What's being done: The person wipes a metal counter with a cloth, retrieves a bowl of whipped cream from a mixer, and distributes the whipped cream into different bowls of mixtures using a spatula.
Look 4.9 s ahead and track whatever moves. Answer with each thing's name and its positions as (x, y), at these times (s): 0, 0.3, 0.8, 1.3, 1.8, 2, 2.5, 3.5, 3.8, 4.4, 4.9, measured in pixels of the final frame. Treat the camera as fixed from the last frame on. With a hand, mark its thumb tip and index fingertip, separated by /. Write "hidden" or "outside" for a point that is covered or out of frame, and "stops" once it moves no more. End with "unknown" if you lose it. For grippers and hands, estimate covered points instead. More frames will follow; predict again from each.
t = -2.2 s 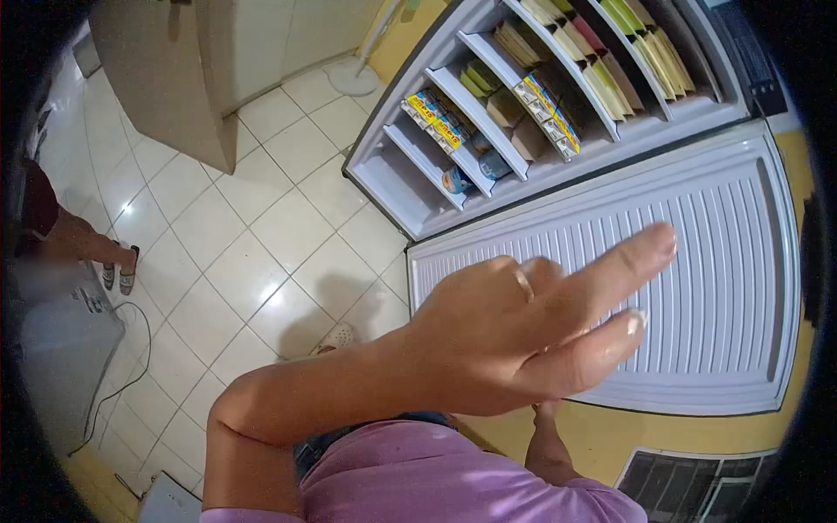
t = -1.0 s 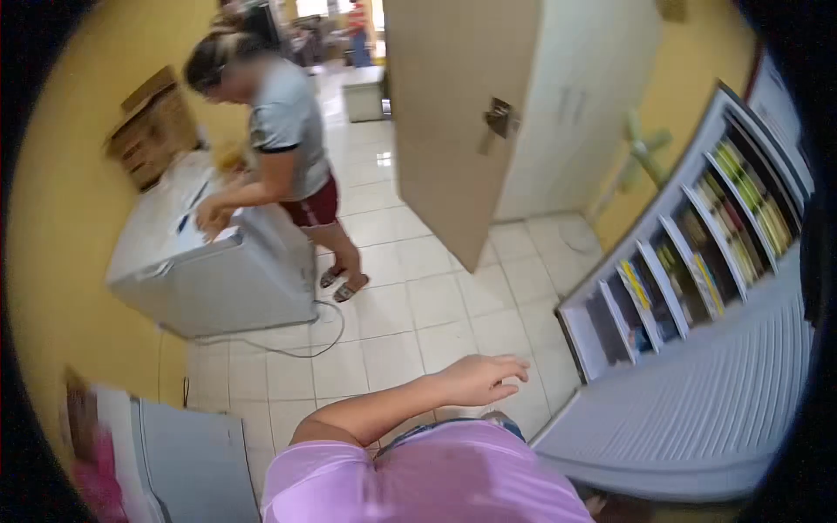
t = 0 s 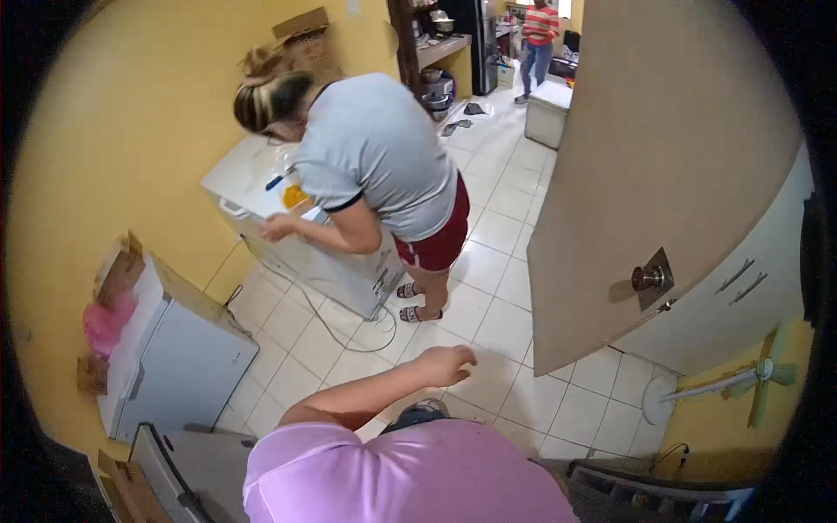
left hand: (464, 375)/(469, 364) (412, 374)/(408, 368) (436, 327)/(434, 330) (469, 246)/(471, 251) (467, 206)/(463, 210) (453, 185)/(449, 190) (454, 135)/(451, 140) (487, 113)/(480, 118) (518, 84)/(516, 86) (488, 78)/(487, 80) (485, 61)/(483, 63)
right hand: (546, 466)/(543, 466) (540, 330)/(548, 318) (505, 195)/(506, 177) (537, 168)/(536, 169) (497, 143)/(495, 143) (475, 112)/(470, 111) (456, 21)/(447, 19) (514, 16)/(510, 16) (534, 8)/(534, 11) (520, 6)/(519, 6) (511, 6)/(509, 6)

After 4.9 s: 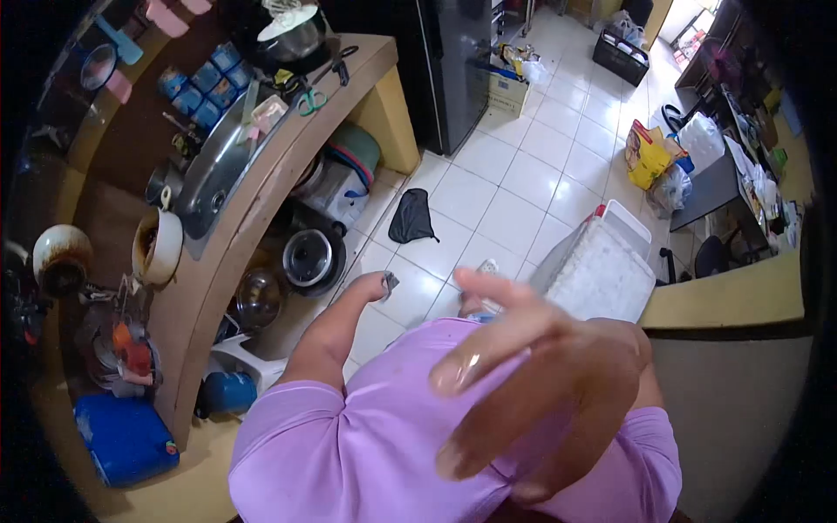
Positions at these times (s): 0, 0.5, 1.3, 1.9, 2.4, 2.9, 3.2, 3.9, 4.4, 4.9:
left hand: (385, 296)/(385, 291) (462, 88)/(458, 84) (565, 39)/(565, 39) outside outside outside outside outside outside outside
right hand: (510, 503)/(484, 486) outside (620, 116)/(623, 122) (626, 26)/(627, 27) (613, 25)/(613, 27) (581, 3)/(580, 4) outside outside outside outside

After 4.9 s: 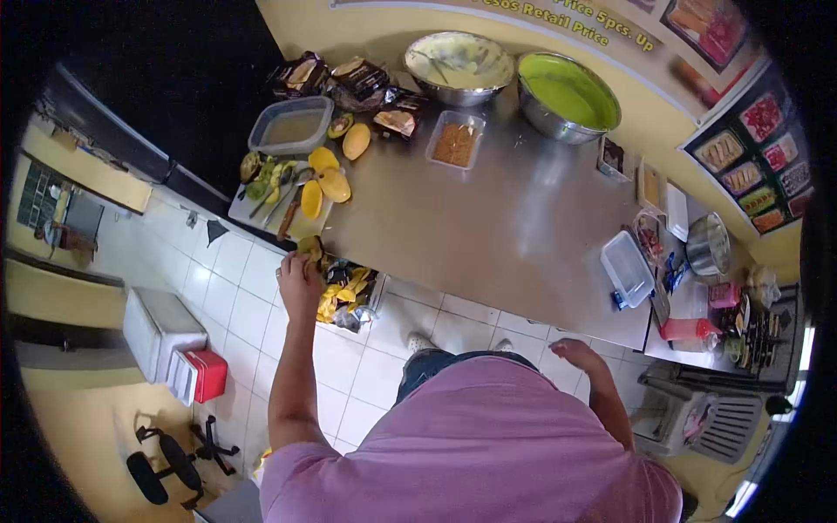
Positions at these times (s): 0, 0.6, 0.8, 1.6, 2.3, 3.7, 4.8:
yellow cloth with dark trim: (309, 251) (542, 235) (543, 239) (540, 246) (540, 246) (470, 106) (345, 246)
steel bowl of pale yellow mixture: (458, 68) (458, 68) (458, 68) (462, 66) (451, 68) (325, 181) (243, 339)
left hand: (315, 264)/(311, 255) (468, 170)/(464, 155) (443, 109)/(443, 101) (432, 60)/(432, 61) (407, 69)/(403, 71) (272, 236)/(267, 232) (230, 408)/(229, 399)
right hand: (552, 350)/(551, 348) (539, 246)/(537, 234) (522, 200)/(521, 187) (505, 154)/(506, 134) (518, 173)/(522, 154) (479, 119)/(467, 105) (374, 245)/(356, 227)

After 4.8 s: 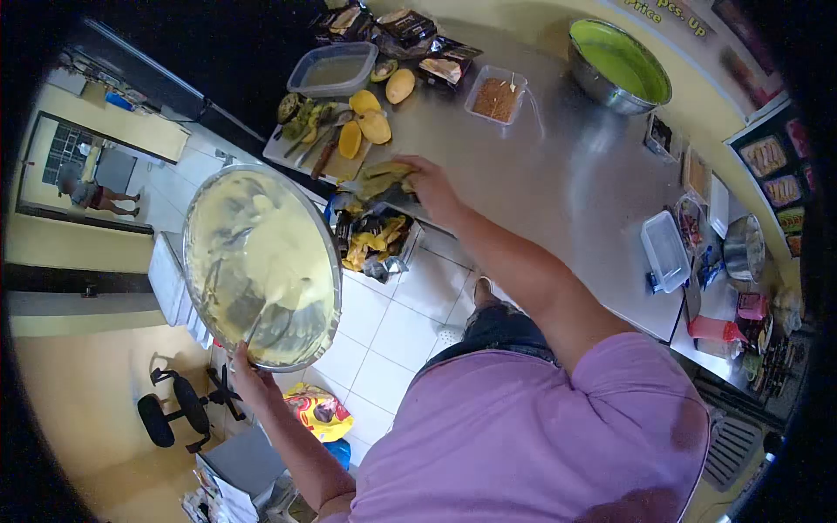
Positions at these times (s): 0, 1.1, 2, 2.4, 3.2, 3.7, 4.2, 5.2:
yellow cloth with dark trim: (381, 182) (571, 116) (515, 341) hidden hidden hidden hidden hidden
steel bowl of pale yellow mixture: (262, 268) (436, 151) (432, 134) (432, 134) (432, 134) hidden hidden hidden
pink spatula with gray handle: hidden hidden hidden hidden (135, 35) (135, 35) (135, 35) (139, 15)
left hand: (240, 341)/(240, 333) (372, 181)/(368, 185) (267, 366)/(271, 360) (213, 363)/(218, 362) (160, 305)/(162, 307) (145, 158)/(145, 156) (147, 101)/(148, 98) (128, 21)/(130, 19)
right hand: (411, 183)/(394, 164) (561, 128)/(566, 109) (313, 199)/(305, 168) (180, 226)/(170, 220) (124, 164)/(121, 161) (147, 105)/(146, 102) (157, 71)/(156, 69) (148, 88)/(147, 86)

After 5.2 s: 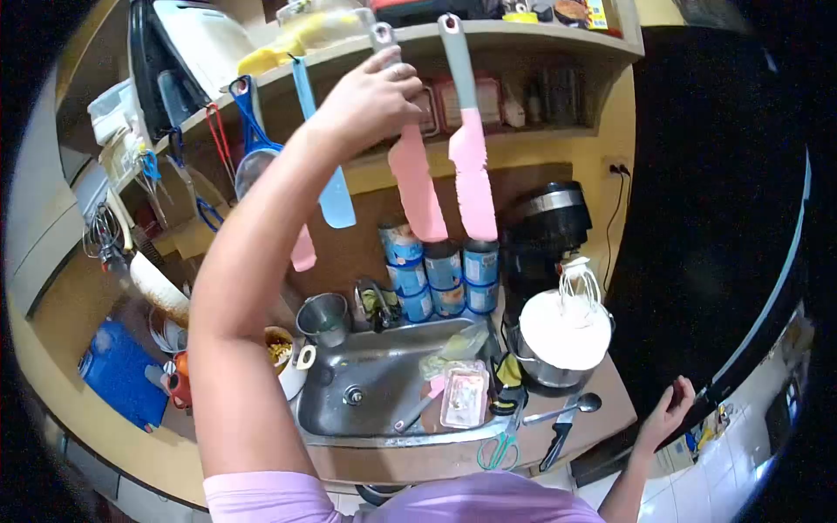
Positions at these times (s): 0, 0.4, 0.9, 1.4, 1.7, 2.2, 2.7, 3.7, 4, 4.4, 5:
pink spatula with gray handle: (407, 141) (481, 224) (516, 281) (520, 324) (498, 315) (455, 319) (520, 289) (516, 313) (496, 291) (520, 330) (451, 354)
left hand: (393, 114)/(426, 113) (460, 200)/(500, 201) (492, 285)/(516, 276) (504, 326)/(521, 312) (466, 321)/(487, 310) (426, 333)/(446, 316) (508, 307)/(518, 294) (505, 316)/(513, 304) (493, 298)/(497, 291) (512, 333)/(522, 328) (411, 370)/(441, 354)
right hand: (673, 390)/(682, 380) (673, 380)/(680, 370) (675, 396)/(680, 388) (676, 413)/(682, 404) (654, 401)/(657, 394) (639, 406)/(639, 401) (656, 416)/(657, 412) (642, 406)/(642, 403) (646, 406)/(645, 403) (642, 413)/(642, 409) (620, 415)/(619, 412)

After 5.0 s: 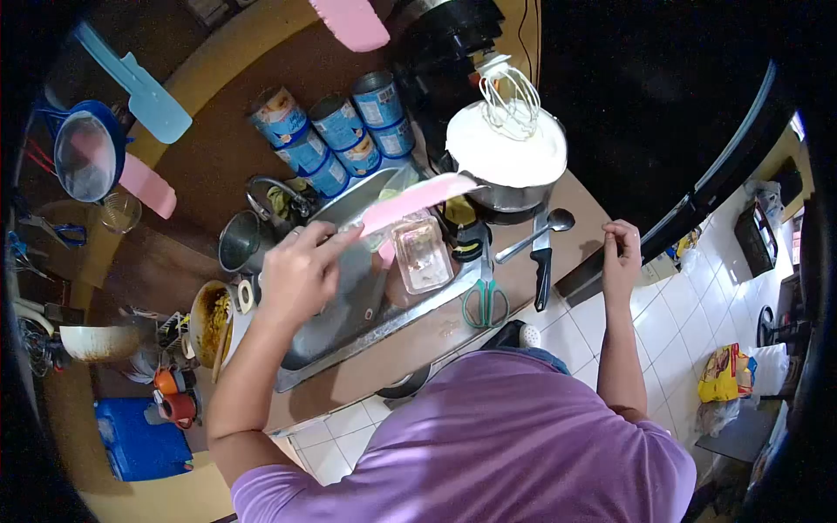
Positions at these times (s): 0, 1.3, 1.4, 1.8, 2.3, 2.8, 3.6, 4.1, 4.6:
pink spatula with gray handle: (379, 216) (420, 147) (422, 141) (375, 129) (356, 220) (557, 216) (773, 300) (795, 245) (798, 200)
steel mixer bowl of whipped cream: (506, 154) (511, 144) (515, 142) (487, 158) (483, 203) (658, 285) (769, 353) (797, 285) (804, 229)
left hand: (338, 259)/(363, 223) (477, 170)/(468, 176) (475, 161)/(465, 167) (441, 147)/(427, 156) (412, 235)/(400, 241) (594, 297)/(583, 294) (765, 325)/(763, 321) (791, 257)/(789, 256) (797, 211)/(796, 210)
right hand: (610, 233)/(608, 229) (531, 107)/(521, 112) (535, 109)/(526, 114) (512, 138)/(504, 135) (544, 170)/(527, 171) (703, 273)/(690, 264) (773, 382)/(773, 373) unknown

